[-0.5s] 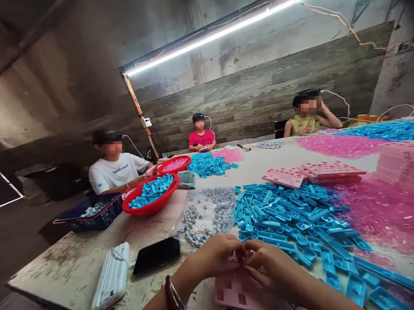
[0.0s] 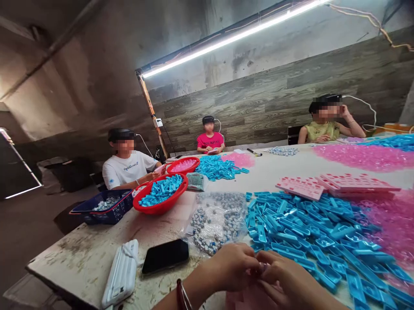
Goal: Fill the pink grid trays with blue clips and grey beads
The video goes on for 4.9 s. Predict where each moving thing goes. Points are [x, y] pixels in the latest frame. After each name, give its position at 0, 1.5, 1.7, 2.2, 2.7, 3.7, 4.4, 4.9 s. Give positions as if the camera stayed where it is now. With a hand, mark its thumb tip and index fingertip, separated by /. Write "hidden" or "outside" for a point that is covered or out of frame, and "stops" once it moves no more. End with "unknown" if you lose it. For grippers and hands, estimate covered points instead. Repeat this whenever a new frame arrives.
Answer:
pink grid tray: [249, 295] [278, 304] [276, 309] outside outside hidden [268, 307] [261, 292]
left hand: [254, 276]/[257, 279] [268, 295]/[282, 279] [269, 305]/[275, 274] [263, 277]/[262, 279] [267, 300]/[271, 282] outside/[269, 290] [262, 298]/[265, 264] [234, 236]/[233, 240]
right hand: [259, 277]/[269, 298] [271, 300]/[280, 301] [271, 306]/[272, 300] [259, 299]/[268, 306] [278, 305]/[283, 306] [262, 304]/[268, 303] [307, 268]/[303, 250] [406, 281]/[397, 281]

